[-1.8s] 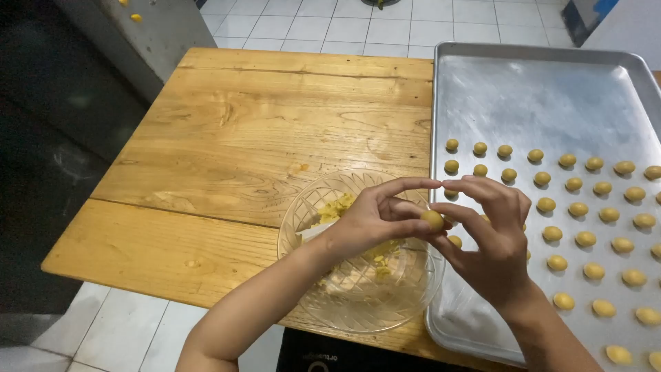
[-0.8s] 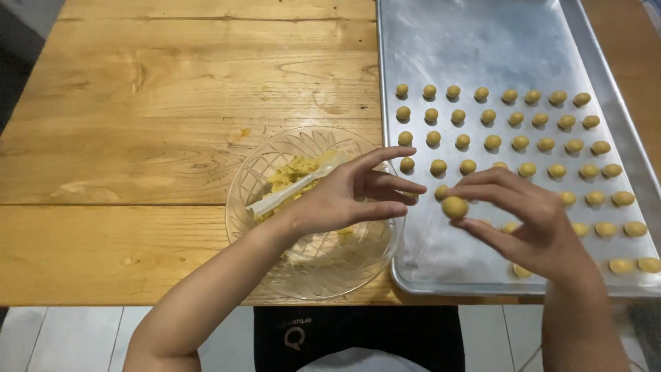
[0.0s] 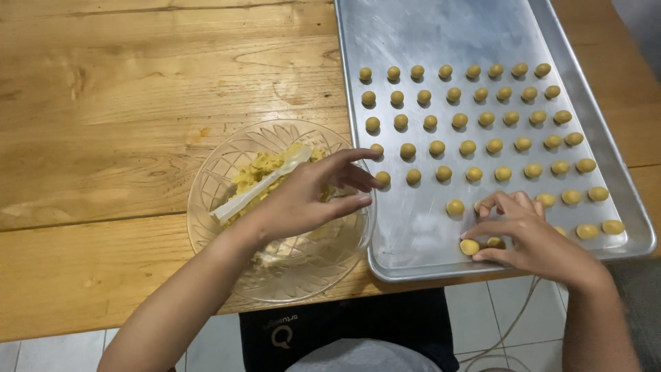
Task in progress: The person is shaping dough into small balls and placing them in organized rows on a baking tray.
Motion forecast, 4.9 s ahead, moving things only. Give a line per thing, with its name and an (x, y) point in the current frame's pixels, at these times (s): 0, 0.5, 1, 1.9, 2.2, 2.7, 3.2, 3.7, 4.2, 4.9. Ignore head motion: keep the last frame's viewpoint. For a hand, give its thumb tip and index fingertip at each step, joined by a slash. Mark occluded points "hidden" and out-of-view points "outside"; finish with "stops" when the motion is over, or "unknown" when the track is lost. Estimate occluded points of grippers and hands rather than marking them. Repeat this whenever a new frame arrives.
white plastic spoon: (261, 186) (261, 186) (261, 186) (278, 179) (284, 170) (244, 177) (230, 248) (240, 248) (263, 232) (304, 202)
yellow dough piece: hidden hidden hidden hidden hidden hidden hidden hidden (307, 262) (338, 192)
left hand: (372, 202)/(383, 158) (369, 202)/(381, 161) (367, 201)/(378, 163) (271, 187)/(258, 191) (267, 190)/(262, 177) (223, 202)/(224, 195) (204, 306)/(224, 302) (234, 309)/(244, 309) (260, 297)/(273, 306) (296, 215)/(315, 201)
right hand: (474, 262)/(463, 247) (478, 262)/(468, 250) (490, 252)/(477, 229) (367, 219)/(353, 214) (330, 200)/(320, 197) (341, 198)/(330, 187) (335, 215)/(321, 207) (337, 213)/(324, 210) (341, 216)/(325, 215) (342, 190)/(323, 185)

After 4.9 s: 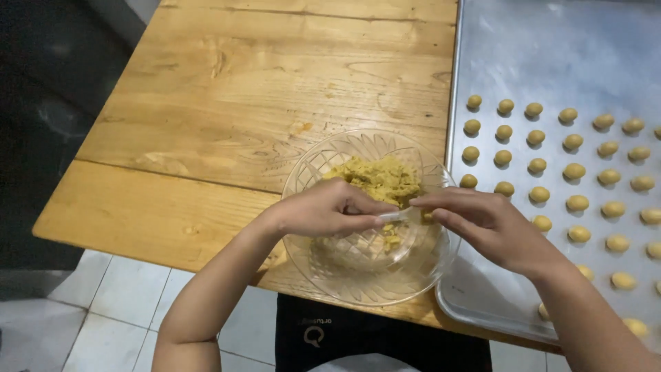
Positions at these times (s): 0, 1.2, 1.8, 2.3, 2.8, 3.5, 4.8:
white plastic spoon: (393, 216) (392, 217) (390, 217) (392, 219) (395, 217) (397, 216) (388, 190)
yellow dough piece: (428, 216) (429, 206) (413, 214) (421, 212) (421, 209) (416, 220) (426, 178)
left hand: (383, 226)/(402, 218) (384, 228)/(405, 216) (384, 229)/(406, 212) (382, 230)/(404, 215) (383, 230)/(404, 212) (382, 230)/(401, 211) (378, 208)/(392, 185)
right hand: (434, 215)/(411, 205) (410, 218)/(407, 216) (420, 218)/(413, 204) (435, 207)/(418, 194) (419, 214)/(417, 216) (420, 208)/(417, 201) (435, 205)/(430, 185)

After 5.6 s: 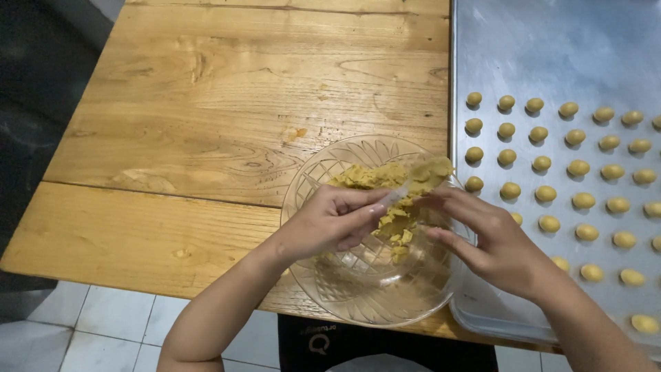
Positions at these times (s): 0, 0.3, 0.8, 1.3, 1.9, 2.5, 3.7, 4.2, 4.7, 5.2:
white plastic spoon: (393, 196) (403, 207) (407, 214) (395, 206) (405, 221) (407, 226) (413, 225) (373, 180) (299, 231) (299, 231)
yellow dough piece: (431, 172) (438, 187) (443, 194) (432, 182) (443, 203) (439, 214) (440, 210) (455, 206) (422, 185) hidden
left hand: (382, 213)/(403, 199) (398, 220)/(410, 205) (396, 229)/(409, 209) (381, 217)/(398, 198) (390, 239)/(411, 210) (394, 241)/(411, 222) (395, 247)/(417, 221) (352, 199)/(364, 179) (439, 114)/(509, 59) (421, 81)/(455, 44)
right hand: (430, 234)/(414, 205) (426, 217)/(417, 206) (423, 215)/(419, 222) (435, 230)/(434, 226) (438, 238)/(437, 210) (456, 230)/(452, 199) (434, 220)/(443, 197) (447, 220)/(437, 192) (422, 192)/(409, 168) (388, 163)/(388, 164)

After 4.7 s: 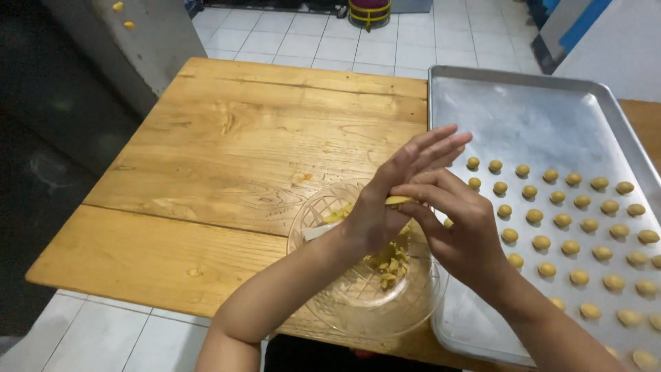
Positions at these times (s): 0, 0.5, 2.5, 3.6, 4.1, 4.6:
left hand: (406, 149)/(449, 122) (395, 130)/(417, 113) (335, 189)/(389, 127) (383, 157)/(434, 136) (388, 172)/(438, 148) (333, 219)/(326, 162)
right hand: (400, 206)/(390, 188) (376, 186)/(376, 186) (333, 215)/(324, 121) (353, 229)/(335, 150) (352, 244)/(336, 163) (341, 262)/(319, 181)

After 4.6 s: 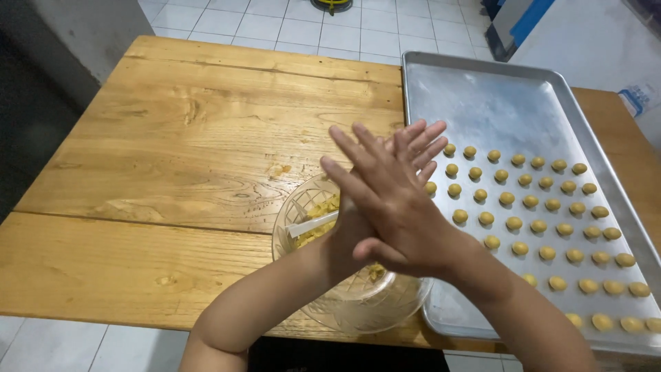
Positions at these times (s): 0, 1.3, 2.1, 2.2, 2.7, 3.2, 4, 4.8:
left hand: (328, 215)/(324, 155) (411, 178)/(451, 151) (407, 188)/(455, 155) (365, 190)/(436, 135) (411, 175)/(449, 152) (371, 191)/(427, 142) (385, 169)/(424, 141) (415, 182)/(454, 163)
right hand: (356, 268)/(322, 177) (373, 224)/(354, 137) (380, 228)/(354, 144) (372, 237)/(345, 158) (371, 236)/(336, 161) (358, 240)/(319, 167) (358, 222)/(317, 161) (356, 208)/(324, 145)

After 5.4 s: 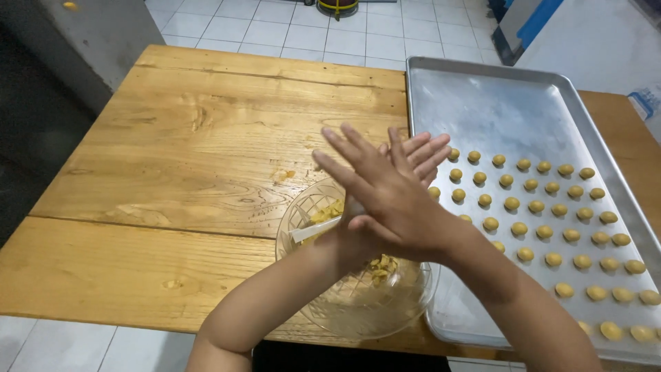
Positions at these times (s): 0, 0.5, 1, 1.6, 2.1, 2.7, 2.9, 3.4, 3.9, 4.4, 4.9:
yellow dough piece: hidden (385, 184) (416, 188) (432, 165) (421, 147) (444, 170) (449, 173) (446, 180) (450, 185) stops
left hand: (394, 172)/(432, 147) (389, 132)/(428, 134) (423, 145)/(460, 137) (432, 169)/(449, 151) (423, 149)/(438, 138) (449, 185)/(445, 159) (450, 183)/(455, 156) (450, 181)/(460, 153) (445, 184)/(460, 149) stops
right hand: (351, 210)/(319, 146) (407, 186)/(401, 166) (409, 198)/(417, 172) (432, 190)/(447, 162) (431, 200)/(434, 196) (434, 178)/(457, 160) (441, 177)/(459, 164) (437, 179)/(452, 165) (432, 187)/(449, 167) stops

